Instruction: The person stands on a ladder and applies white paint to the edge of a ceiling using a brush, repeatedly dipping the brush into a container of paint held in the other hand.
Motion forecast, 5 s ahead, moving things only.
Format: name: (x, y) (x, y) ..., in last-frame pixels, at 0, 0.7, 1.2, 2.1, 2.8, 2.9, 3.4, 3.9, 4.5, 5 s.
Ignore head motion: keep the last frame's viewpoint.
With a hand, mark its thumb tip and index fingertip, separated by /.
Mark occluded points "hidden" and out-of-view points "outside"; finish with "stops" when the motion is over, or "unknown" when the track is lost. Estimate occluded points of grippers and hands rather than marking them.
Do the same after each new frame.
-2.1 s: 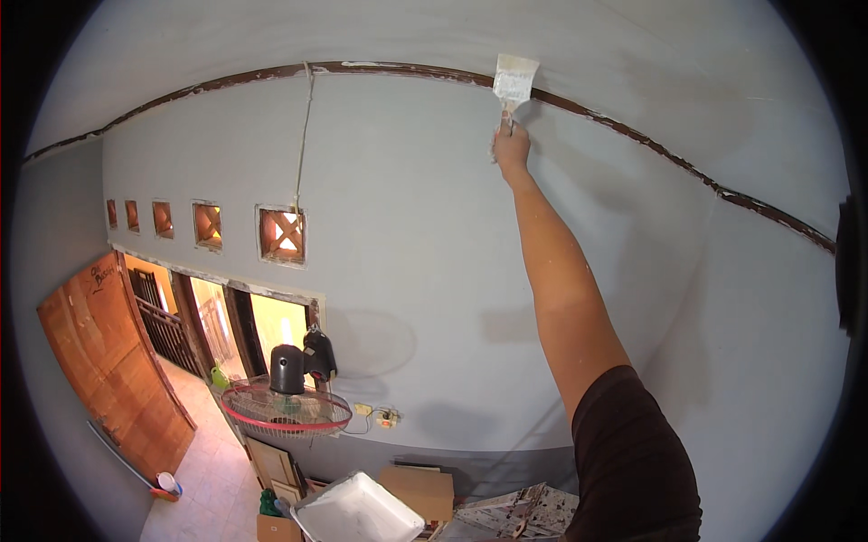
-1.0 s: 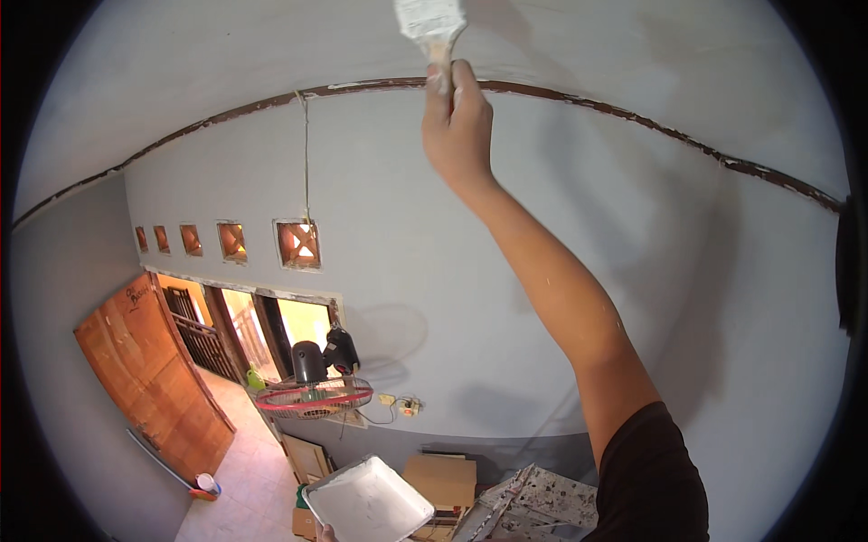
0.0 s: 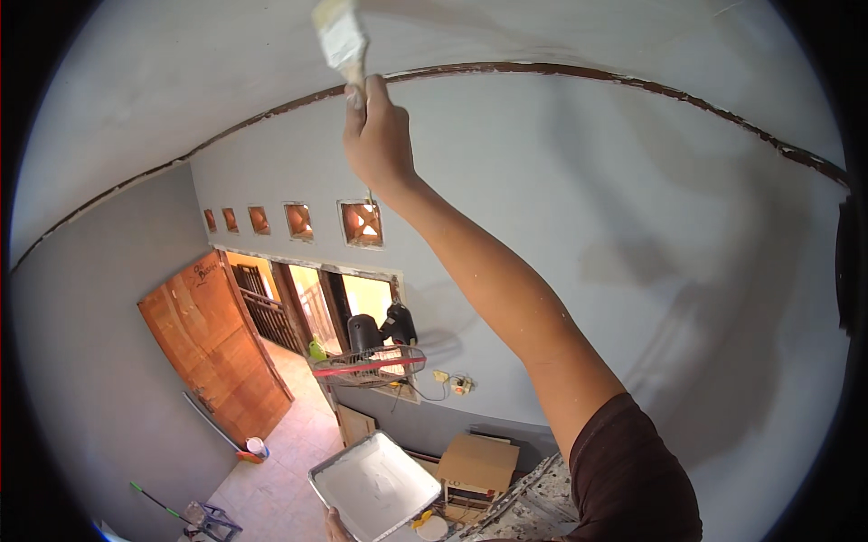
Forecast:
paintbrush with orange-tipped handle: (349, 57) (490, 87) (357, 248) (521, 453) (512, 471) (509, 470) (496, 453) (520, 385) (464, 470) (468, 476)
square tub of white paint: (376, 488) (359, 493) (379, 478) (451, 481) (471, 482) (469, 483) (458, 478) (445, 466) (448, 475) (450, 468)
left hand: (348, 526)/(337, 510) (340, 529)/(328, 514) (358, 517)/(344, 498) (371, 502)/(403, 483) (430, 519)/(418, 476) (430, 519)/(417, 474) (410, 509)/(411, 475) (395, 501)/(400, 471) (416, 513)/(402, 467) (420, 505)/(408, 466)
right hand: (352, 99)/(362, 97) (484, 98)/(476, 113) (399, 270)/(403, 279) (572, 464)/(571, 441) (534, 461)/(531, 445) (527, 466)/(528, 451) (502, 444)/(510, 438) (565, 356)/(554, 362) (472, 459)/(477, 454) (471, 472)/(483, 467)

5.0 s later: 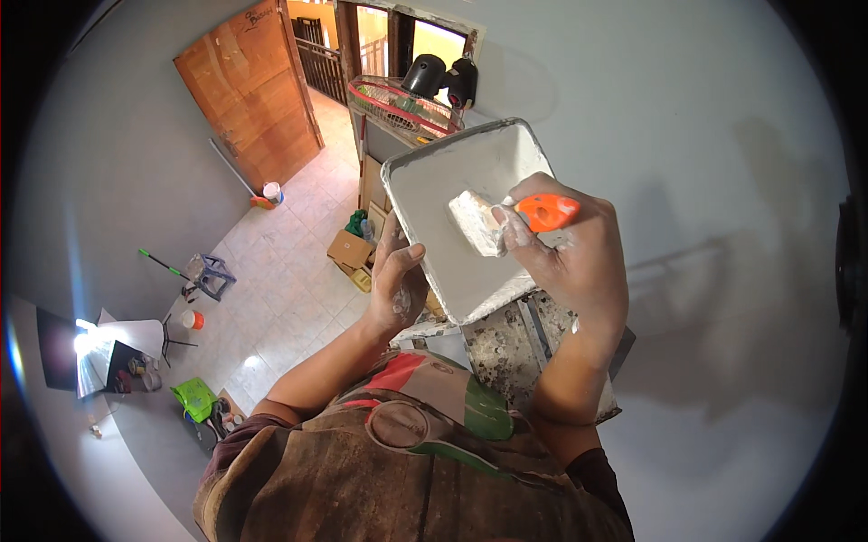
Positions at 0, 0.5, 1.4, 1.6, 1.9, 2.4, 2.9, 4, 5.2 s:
paintbrush with orange-tipped handle: (499, 221) (502, 197) (570, 136) (590, 119) (706, 62) hidden hidden hidden hidden
square tub of white paint: (469, 218) (459, 214) (453, 192) (460, 166) (456, 142) (439, 180) (390, 186) (384, 203) (364, 213)
left hand: (417, 250)/(421, 201) (395, 230)/(423, 207) (371, 213)/(408, 193) (371, 186)/(416, 173) (349, 174)/(396, 151) (346, 206)/(389, 187) (378, 238)/(340, 216) (367, 256)/(346, 248) (334, 264)/(338, 261)
right hand: (506, 215)/(522, 217) (509, 199)/(515, 189) (641, 159)/(611, 149) (645, 168)/(623, 151) (730, 148)/(711, 108) unknown

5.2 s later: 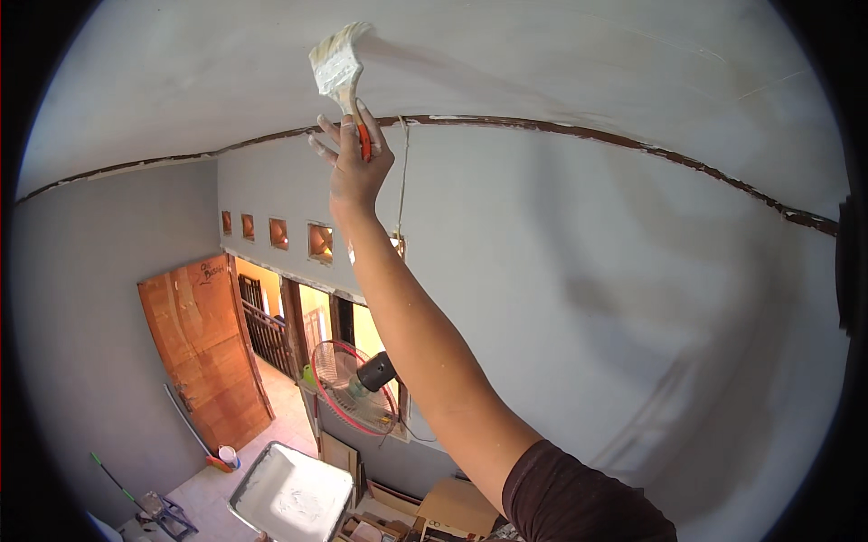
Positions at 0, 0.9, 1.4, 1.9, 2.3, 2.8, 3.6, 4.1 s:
paintbrush with orange-tipped handle: (343, 87) (329, 96) (356, 93) (416, 93) (316, 113) (402, 138) (406, 434) (419, 501)
square tub of white paint: (290, 500) (300, 501) (299, 500) (301, 497) (291, 500) (297, 500) (365, 514) (370, 518)
left hand: (268, 534)/(270, 533) (277, 541)/(277, 536) outside/(281, 536) (276, 537)/(283, 536) (300, 541)/(271, 534) (304, 540)/(279, 532) (314, 539)/(341, 520) outside/(345, 529)
right hand: (349, 118)/(353, 103) (341, 118)/(340, 107) (361, 119)/(364, 104) (413, 132)/(429, 108) (326, 139)/(331, 121) (415, 169)/(412, 154) (457, 418)/(435, 423) (438, 483)/(434, 484)

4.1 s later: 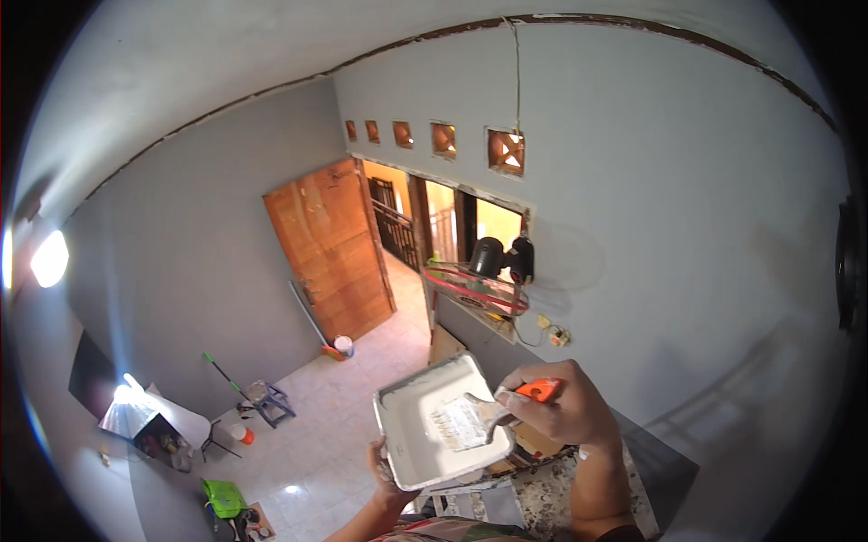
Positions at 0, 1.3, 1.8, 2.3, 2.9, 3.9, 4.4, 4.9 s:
paintbrush with orange-tipped handle: (484, 413) (585, 419) (564, 374) (707, 301) (599, 331) hidden outside (359, 12)
square tub of white paint: (443, 421) (535, 435) (529, 404) (574, 318) (508, 309) (449, 367) (387, 376) (363, 388)
left hand: (379, 439)/(416, 428) (469, 411)/(499, 406) (465, 394)/(498, 387) (485, 327)/(529, 319) (432, 329)/(475, 311) (426, 401)/(410, 383) (385, 409)/(360, 397) (367, 414)/(347, 405)
right hand: (511, 398)/(507, 398) (595, 415)/(590, 406) (589, 405)/(591, 369) (748, 364)/(730, 330) (646, 373)/(626, 357) unknown

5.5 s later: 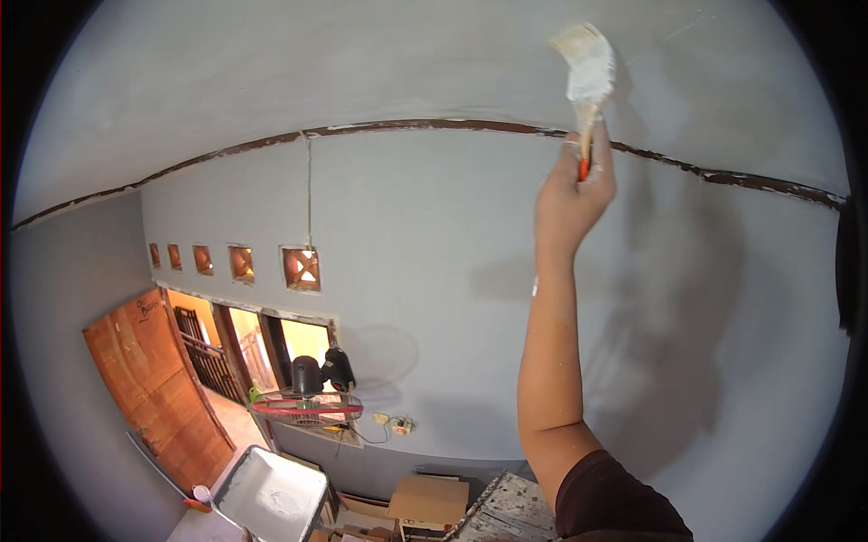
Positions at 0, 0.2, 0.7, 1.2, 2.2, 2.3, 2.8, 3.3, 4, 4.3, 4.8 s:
paintbrush with orange-tipped handle: (589, 95) (664, 139) (499, 294) (453, 329) (384, 505) (373, 512) (356, 523) (363, 484) (362, 467) (371, 437) (366, 477)
square tub of white paint: (271, 497) (292, 492) (351, 503) (355, 517) (358, 515) (363, 513) (364, 501) (357, 482) (363, 479) (359, 476) (343, 473)
left hand: (270, 530)/(256, 526) (261, 535)/(258, 514) (304, 540)/(325, 516) outside/(316, 528) outside/(336, 527) outside/(339, 524) (321, 536)/(334, 509) (303, 507)/(327, 487) (308, 504)/(334, 491) (311, 499)/(333, 481) (294, 499)/(317, 483)
right hand: (570, 146)/(591, 118) (633, 175)/(658, 151) (518, 341)/(502, 314) (473, 348)/(459, 345) (390, 495)/(387, 479) (376, 501)/(376, 485) (368, 521)/(357, 509) (371, 480)/(363, 470) (367, 461)/(368, 456) (374, 416)/(374, 416) (380, 470)/(371, 459)

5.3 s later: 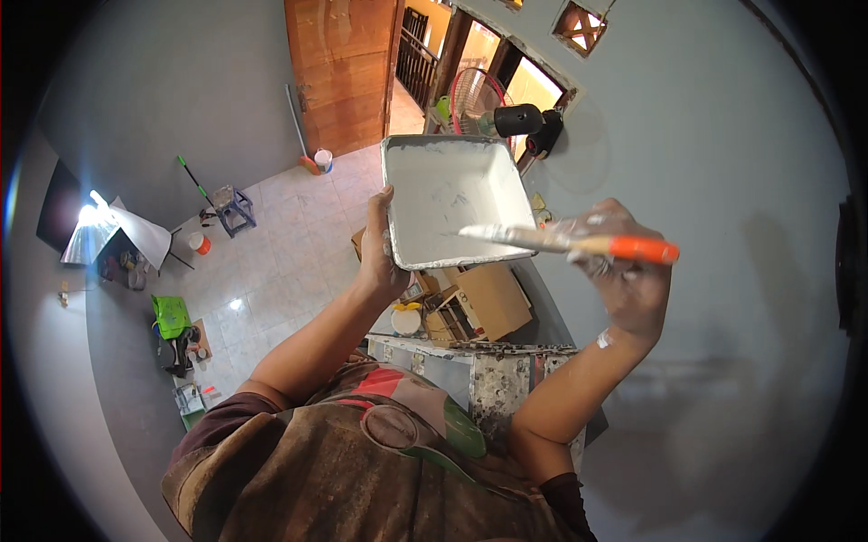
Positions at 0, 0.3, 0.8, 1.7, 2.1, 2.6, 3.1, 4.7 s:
paintbrush with orange-tipped handle: (553, 241) (562, 186) (596, 197) (552, 154) (504, 124) (490, 104) hidden hidden
square tub of white paint: (457, 202) (452, 199) (464, 202) (424, 180) (394, 118) (400, 112) (402, 145) (385, 182)
left hand: (383, 185)/(419, 187) (376, 198)/(413, 191) (377, 202)/(401, 176) (350, 187)/(389, 174) (322, 139)/(358, 120) (323, 128)/(360, 113) (333, 158)/(366, 146) (328, 193)/(357, 183)
right hand: (564, 266)/(567, 240) (588, 168)/(587, 173) (617, 182)/(623, 190) (610, 172)/(598, 170) (580, 176)/(552, 150) (520, 158)/(509, 135) unknown

